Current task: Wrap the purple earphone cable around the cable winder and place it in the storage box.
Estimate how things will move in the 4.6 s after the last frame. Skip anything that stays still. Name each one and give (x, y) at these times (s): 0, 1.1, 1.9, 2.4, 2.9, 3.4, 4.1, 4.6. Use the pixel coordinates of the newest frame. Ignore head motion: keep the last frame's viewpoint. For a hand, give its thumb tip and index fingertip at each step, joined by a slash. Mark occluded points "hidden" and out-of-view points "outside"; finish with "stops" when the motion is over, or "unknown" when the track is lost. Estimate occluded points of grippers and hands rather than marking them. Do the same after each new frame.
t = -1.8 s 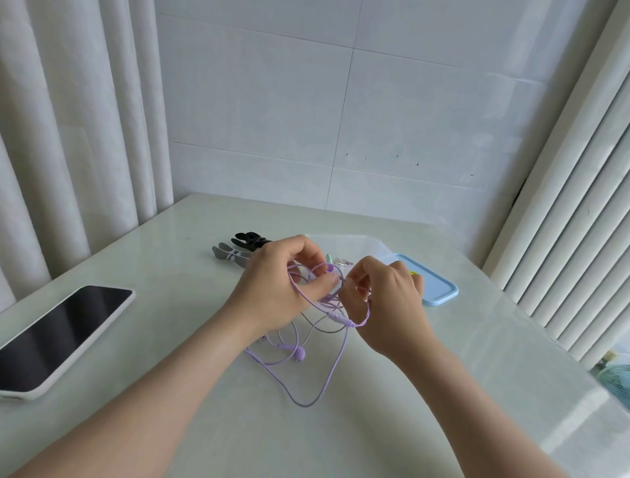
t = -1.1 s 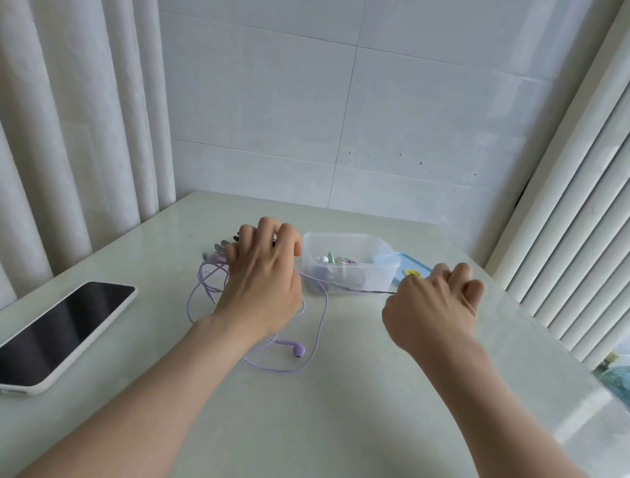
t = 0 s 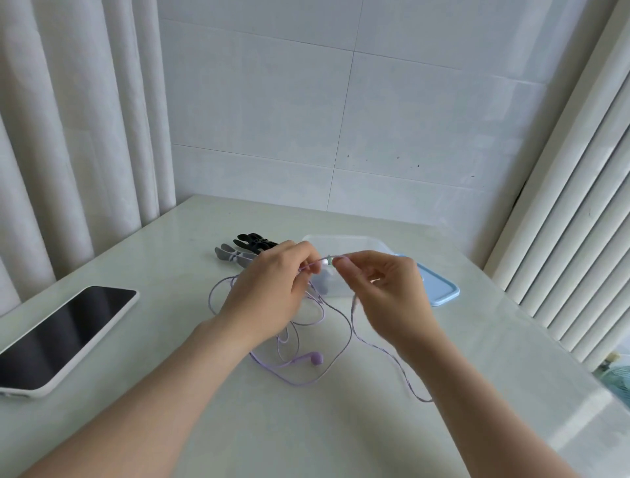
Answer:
purple wired earphones: (354, 310) (341, 289) (366, 281) (385, 285) (379, 318) (389, 373) (381, 278) (396, 327)
purple wired earphones: (290, 330) (306, 299) (307, 281) (272, 300) (237, 317) (244, 319) (244, 317) (238, 318)
left hand: (305, 268)/(316, 269) (314, 295)/(299, 274) (288, 229)/(276, 254) (218, 244)/(206, 249) (270, 296)/(324, 286) (319, 286)/(287, 304) (236, 289)/(251, 260) (262, 295)/(302, 258)
right hand: (343, 262)/(336, 266) (357, 295)/(343, 275) (392, 263)/(392, 275) (465, 263)/(443, 259) (391, 259)/(393, 281) (347, 297)/(344, 302) (406, 263)/(390, 273) (408, 270)/(391, 283)

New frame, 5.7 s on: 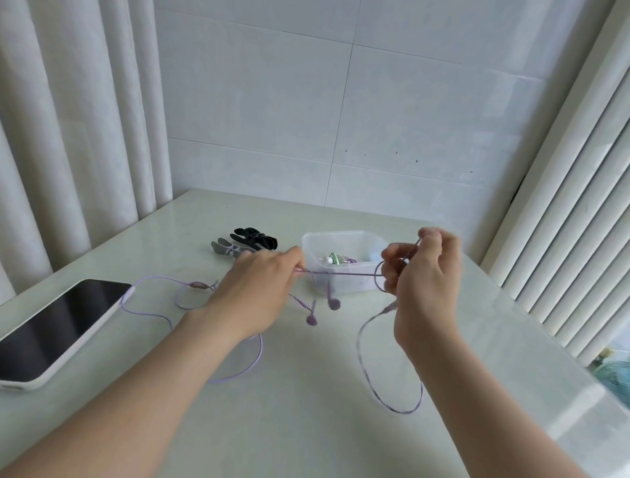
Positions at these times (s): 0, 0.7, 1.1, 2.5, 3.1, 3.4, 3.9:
purple wired earphones: (387, 307) (381, 341) (379, 341) (408, 336) (410, 338) (420, 336) (423, 333)
purple wired earphones: (231, 310) (227, 312) (204, 302) stops
gray cable winder: (231, 249) (231, 249) (231, 249) (231, 249) (220, 238) (265, 229) (325, 263)
left hand: (295, 264)/(294, 270) (233, 282)/(242, 258) (260, 293)/(303, 258) (258, 264)/(254, 265) (253, 249)/(247, 254) (278, 235)/(284, 232) (316, 228)/(310, 237)
right hand: (431, 242)/(420, 236) (366, 270)/(366, 281) (404, 306)/(388, 288) (321, 268)/(320, 270) (335, 270)/(328, 272) (354, 254)/(341, 252) (331, 260)/(313, 253)

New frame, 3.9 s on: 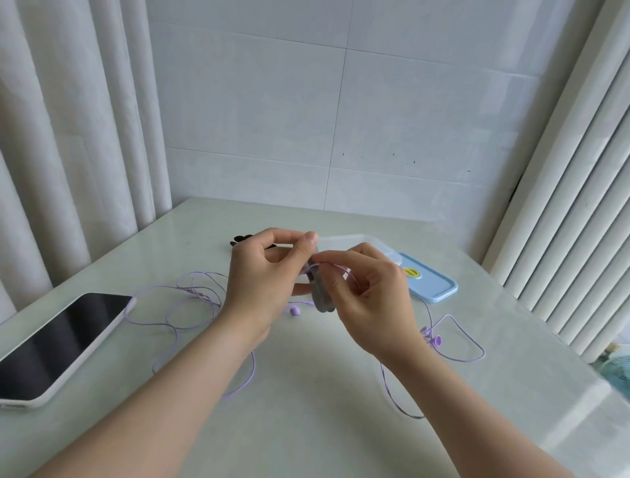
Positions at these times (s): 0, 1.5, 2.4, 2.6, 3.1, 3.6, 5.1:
purple wired earphones: (425, 338) (386, 342) (385, 352) (383, 354) (383, 355) (382, 356) (382, 345)
gray cable winder: (319, 284) (330, 264) (323, 262) (323, 262) (327, 260) (323, 255) (328, 288)
left hand: (314, 235)/(308, 244) (324, 261)/(331, 244) (316, 257)/(319, 253) (316, 262)/(314, 242) (316, 252)/(309, 241) (317, 244)/(296, 239) (332, 281)/(346, 268)
right hand: (330, 267)/(312, 261) (358, 260)/(349, 265) (336, 275)/(323, 284) (338, 276)/(322, 270) (336, 263)/(330, 270) (330, 259)/(340, 290) (362, 254)/(356, 253)

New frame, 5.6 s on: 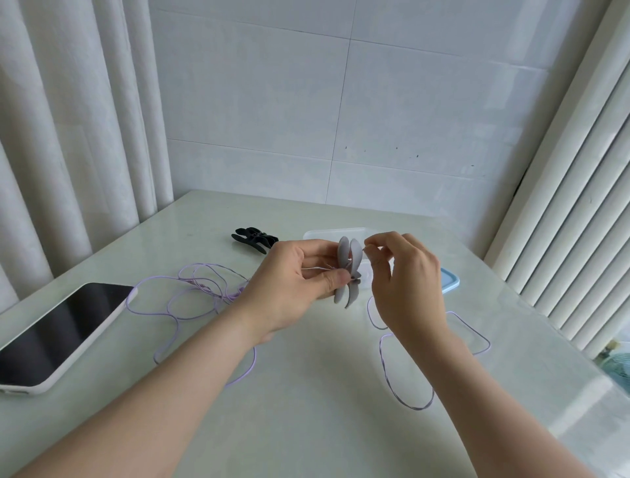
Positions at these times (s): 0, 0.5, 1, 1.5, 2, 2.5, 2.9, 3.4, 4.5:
purple wired earphones: (382, 330) (381, 341) (383, 339) (393, 333) (384, 343) (383, 335) (381, 338) (396, 347) (379, 362)
gray cable winder: (348, 272) (311, 245) (325, 266) (354, 276) (307, 255) (335, 271) (323, 251) (306, 257) (304, 249)
left hand: (343, 275)/(350, 265) (313, 233)/(312, 231) (327, 255)/(328, 248) (346, 280)/(352, 266) (309, 251)/(307, 243) (327, 279)/(341, 266) (315, 244)/(323, 238) (309, 248)/(302, 245) (314, 234)/(298, 236)
right hand: (374, 247)/(369, 244) (336, 277)/(332, 288) (347, 255)/(343, 257) (380, 243)/(379, 243) (330, 290)/(331, 303) (358, 250)/(354, 257) (344, 260)/(335, 271) (342, 275)/(345, 294) (325, 291)/(317, 305)

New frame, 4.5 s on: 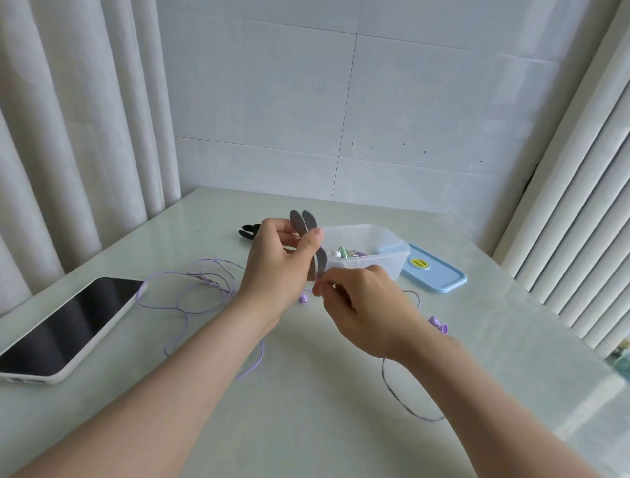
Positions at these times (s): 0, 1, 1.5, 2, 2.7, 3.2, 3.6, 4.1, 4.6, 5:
purple wired earphones: (385, 358) (357, 260) (355, 264) (351, 258) (324, 266) (345, 264) (350, 280) (323, 242) (354, 254) (359, 265)
gray cable winder: (310, 244) (344, 269) (342, 278) (345, 255) (315, 262) (335, 273) (346, 277) (311, 233) (334, 267) (354, 263)
left hand: (320, 230)/(304, 232) (347, 261)/(349, 256) (345, 279)/(350, 264) (340, 247)/(341, 241) (319, 251)/(317, 251) (342, 275)/(345, 261) (334, 278)/(350, 281) (307, 228)/(311, 228) (333, 270)/(343, 257) (345, 266)/(357, 252)
right hand: (331, 286)/(323, 300) (376, 241)/(357, 233) (368, 244)/(352, 238) (367, 257)/(360, 269) (339, 270)/(338, 283) (353, 253)/(361, 253) (370, 247)/(376, 254) (344, 277)/(357, 299) (369, 244)/(369, 253) (386, 246)/(384, 250)

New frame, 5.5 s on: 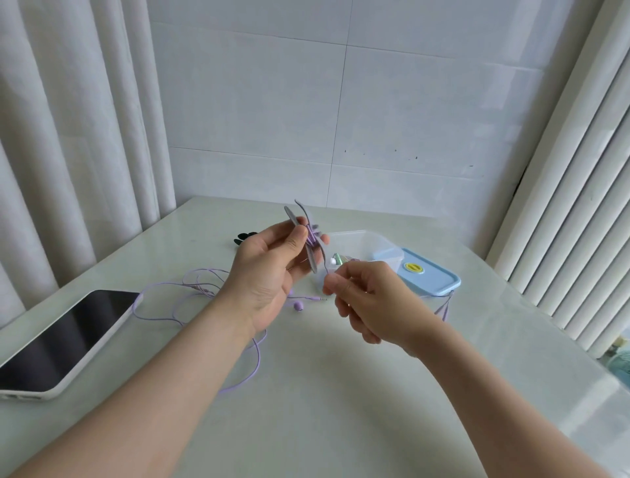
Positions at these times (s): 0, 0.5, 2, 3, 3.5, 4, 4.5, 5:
purple wired earphones: (317, 246) (309, 268) (334, 277) (345, 262) (309, 263) (366, 277) (333, 257) (330, 274)
gray cable winder: (308, 238) (294, 255) (329, 275) (341, 262) (299, 253) (342, 298) (324, 252) (315, 278)
left hand: (301, 232)/(310, 231) (297, 250)/(294, 241) (331, 267)/(334, 262) (331, 255)/(341, 254) (300, 246)/(295, 242) (344, 294)/(356, 280) (319, 245)/(321, 245) (321, 276)/(318, 264)
right hand: (332, 276)/(334, 298) (333, 273)/(338, 289) (354, 247)/(354, 248) (367, 255)/(364, 271) (325, 283)/(326, 302) (399, 228)/(392, 243) (363, 290)/(365, 303) (357, 262)/(355, 277)

